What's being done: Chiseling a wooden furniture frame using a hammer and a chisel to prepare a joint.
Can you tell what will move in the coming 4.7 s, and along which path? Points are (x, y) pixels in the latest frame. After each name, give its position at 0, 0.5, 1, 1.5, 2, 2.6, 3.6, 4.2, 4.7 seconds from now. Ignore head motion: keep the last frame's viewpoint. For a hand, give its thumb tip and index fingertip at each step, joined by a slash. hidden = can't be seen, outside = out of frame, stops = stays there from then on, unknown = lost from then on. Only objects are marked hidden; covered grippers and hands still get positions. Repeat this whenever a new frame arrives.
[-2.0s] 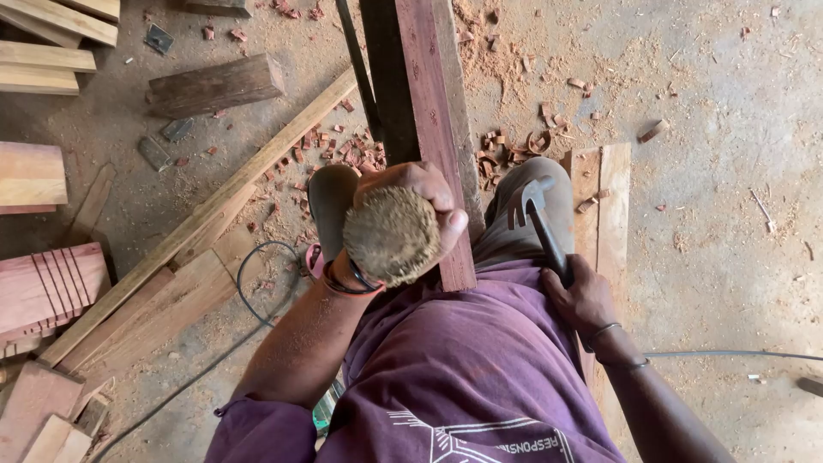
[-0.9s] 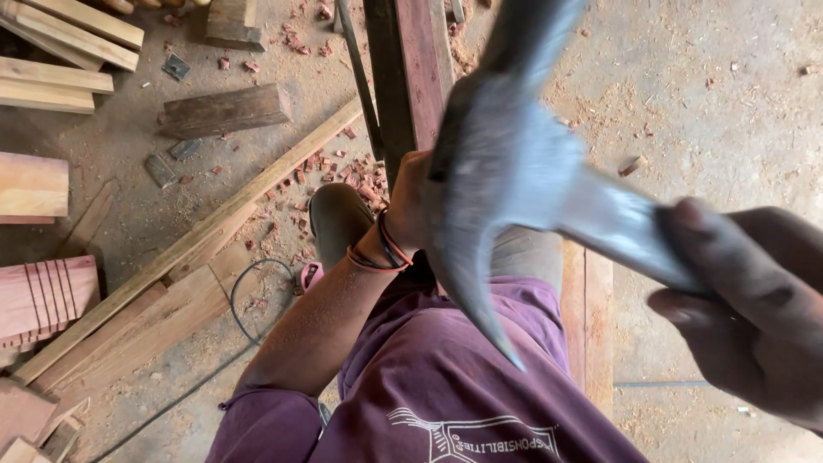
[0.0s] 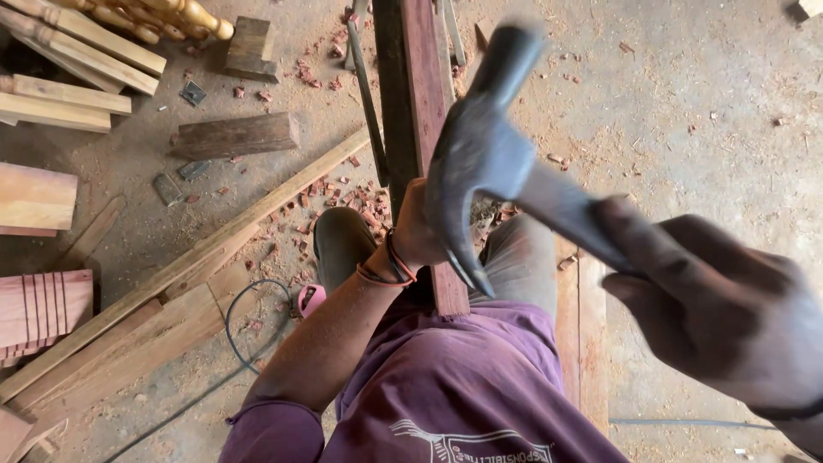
steel claw hammer: (559, 206) (702, 170) (611, 194) (559, 218) (582, 201) (546, 228) (523, 228) (641, 207) (670, 211)
wooden-handled chisel: hidden (488, 191) (461, 212) (437, 232) (408, 222) hidden (462, 231) (462, 198) (459, 198)
left hand: (478, 227)/(468, 220) (491, 218)/(501, 192) (498, 228)/(494, 200) (473, 248)/(474, 228) (452, 238)/(448, 226) (475, 233)/(473, 209) (479, 233)/(480, 211) (480, 225)/(483, 202) (474, 227)/(479, 207)
right hand: (599, 285)/(613, 197) (748, 251)/(786, 168) (650, 274)/(671, 192) (594, 297)/(600, 215) (615, 274)/(628, 187) (592, 292)/(591, 213) (578, 305)/(567, 225) (662, 278)/(708, 214) (581, 291)/(578, 215)

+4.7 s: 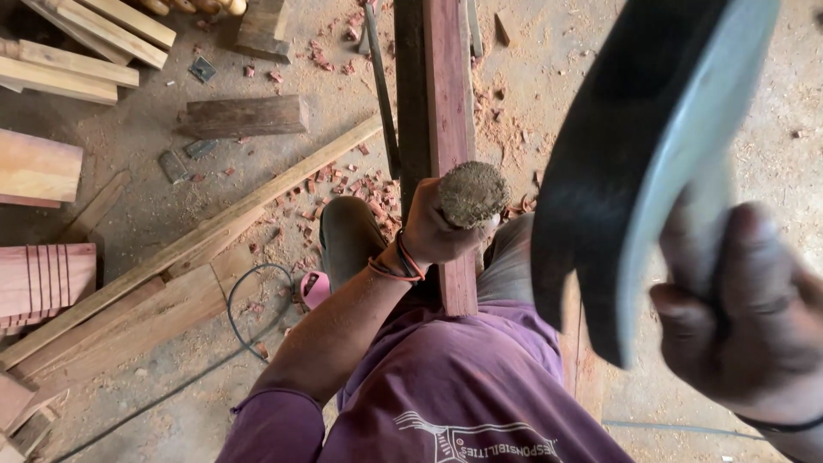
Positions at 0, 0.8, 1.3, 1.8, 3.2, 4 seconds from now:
steel claw hammer: (694, 219) (536, 227) (600, 206) (553, 244) (535, 245) (566, 247)
wooden-handled chisel: (472, 194) (439, 267) (452, 206) hidden hidden hidden
left hand: (485, 224)/(491, 204) (431, 219)/(475, 223) (482, 232)/(484, 212) (468, 252)/(462, 208) (502, 239)/(506, 212) (492, 245)/(499, 221)
right hand: (595, 294)/(600, 217) (576, 302)/(572, 227) (625, 288)/(645, 209) (600, 320)/(603, 237) (588, 324)/(576, 252) (596, 312)/(592, 248)

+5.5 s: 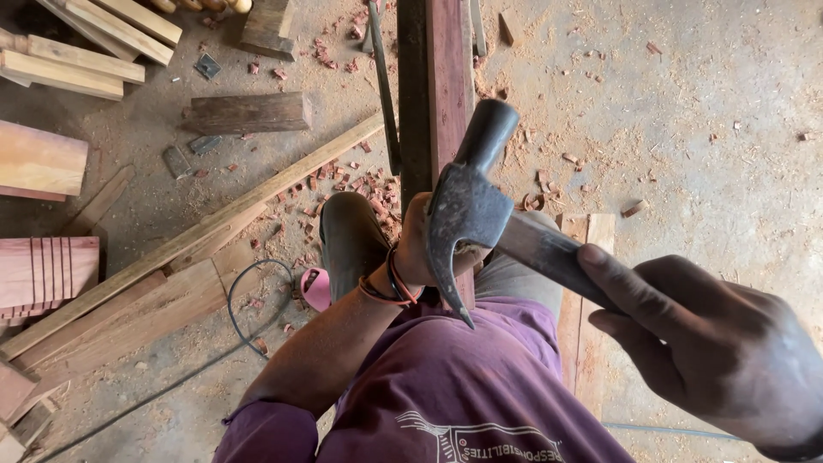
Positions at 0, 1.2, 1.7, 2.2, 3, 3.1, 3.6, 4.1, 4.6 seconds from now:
steel claw hammer: (540, 251) (651, 248) (635, 230) (609, 232) (534, 254) (537, 257) (565, 253) (629, 247) (715, 237)
wooden-handled chisel: hidden (481, 216) (433, 220) (439, 211) hidden hidden hidden (461, 219) (487, 221)
left hand: (481, 251)/(464, 203) (497, 250)/(497, 229) (465, 245)/(461, 216) (469, 233)/(470, 221) (488, 247)/(485, 230) (487, 247)/(484, 227) (492, 248)/(498, 212) (499, 245)/(499, 218) (504, 246)/(507, 221)
right hand: (606, 337)/(593, 257) (674, 314)/(707, 250) (660, 319)/(690, 232) (641, 310)/(664, 227) (600, 334)/(582, 257) (600, 331)/(589, 261) (613, 324)/(610, 250) (657, 318)/(697, 244) (727, 299)/(694, 250)

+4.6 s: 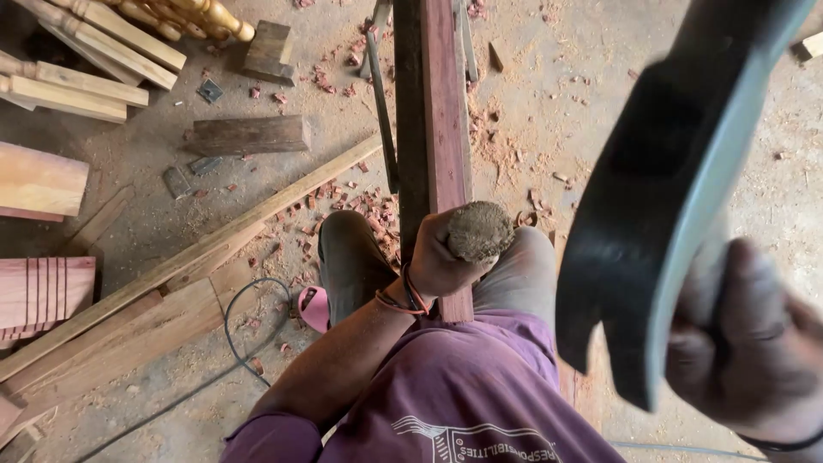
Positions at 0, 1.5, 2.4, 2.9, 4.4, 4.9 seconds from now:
steel claw hammer: (694, 244) (568, 277) (547, 306) (545, 302) (547, 293) (615, 229)
wooden-handled chisel: (480, 231) (353, 241) (398, 296) (394, 292) (401, 237) (439, 237)
left hand: (496, 256)/(499, 232) (400, 252)/(388, 245) (400, 302)/(398, 307) (405, 309)/(398, 311) (454, 257)/(441, 239) (472, 266)/(470, 247)
right hand: (707, 303)/(676, 257) (551, 325)/(568, 309) (541, 335)/(555, 348) (539, 331)/(553, 344) (545, 317)/(547, 320) (610, 288)/(629, 259)

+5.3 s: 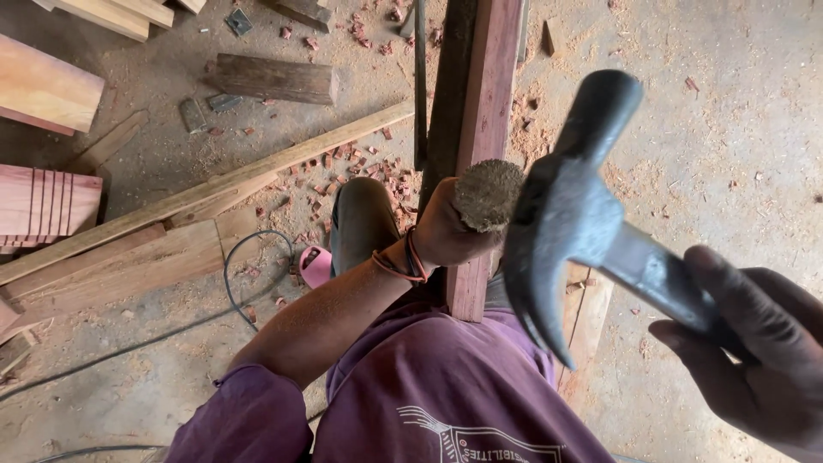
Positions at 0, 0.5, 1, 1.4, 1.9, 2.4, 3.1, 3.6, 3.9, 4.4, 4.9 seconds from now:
steel claw hammer: (643, 268) (596, 248) (603, 245) (582, 241) (591, 235) (601, 227) (765, 261) (795, 343) (599, 233) (589, 229) (613, 236)
wooden-handled chisel: (487, 195) (471, 185) (477, 179) (482, 176) hidden hidden (511, 195) (511, 199) (506, 201) (498, 205) (490, 208)
left hand: (514, 231)/(523, 206) (511, 239)/(516, 220) (512, 238)/(516, 217) (513, 231)/(515, 210) (507, 234)/(507, 214) (519, 233)/(526, 200) (517, 229)/(528, 200) (517, 230)/(526, 203) (517, 233)/(523, 203) (519, 232)/(523, 211) (520, 231)/(528, 210)
right hand: (666, 321)/(704, 241) (636, 322)/(640, 255) (640, 327)/(644, 254) (631, 316)/(628, 246) (625, 310)/(627, 237) (623, 307)/(637, 232) (637, 306)/(665, 236) (609, 305)/(630, 230) (617, 306)/(646, 224) (604, 302)/(631, 224) (616, 300)/(657, 228)

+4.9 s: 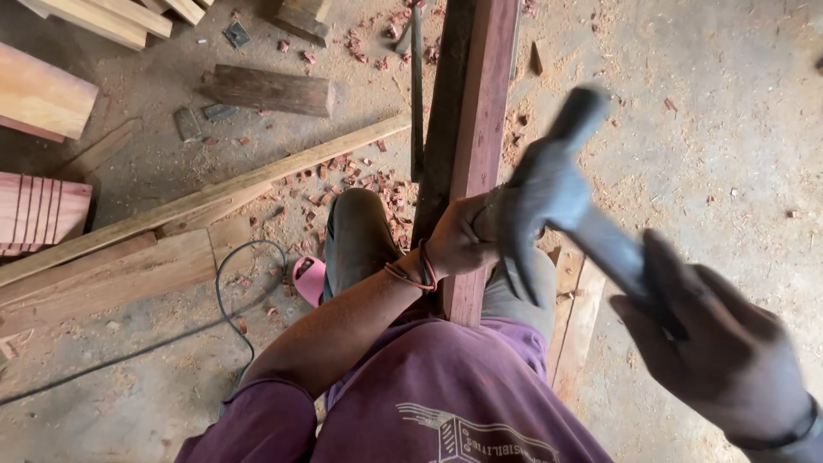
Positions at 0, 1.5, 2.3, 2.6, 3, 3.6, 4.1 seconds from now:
steel claw hammer: (604, 244) (623, 260) (542, 320) (578, 284) (648, 237) (563, 266) (545, 260)
wooden-handled chisel: (487, 221) (396, 216) (428, 224) (451, 219) (473, 225) (494, 217) (514, 209)
left hand: (516, 243)/(523, 223) (442, 239)/(434, 232) (470, 243)/(462, 229) (486, 241)/(482, 229) (489, 252)/(495, 220) (467, 231)/(492, 222) (482, 240)/(495, 206)
right hand: (609, 305)/(644, 236) (588, 307)/(605, 300) (556, 364)/(569, 365) (572, 326)/(589, 331) (661, 303)/(686, 268) (614, 325)/(636, 245) (600, 336)/(594, 265)

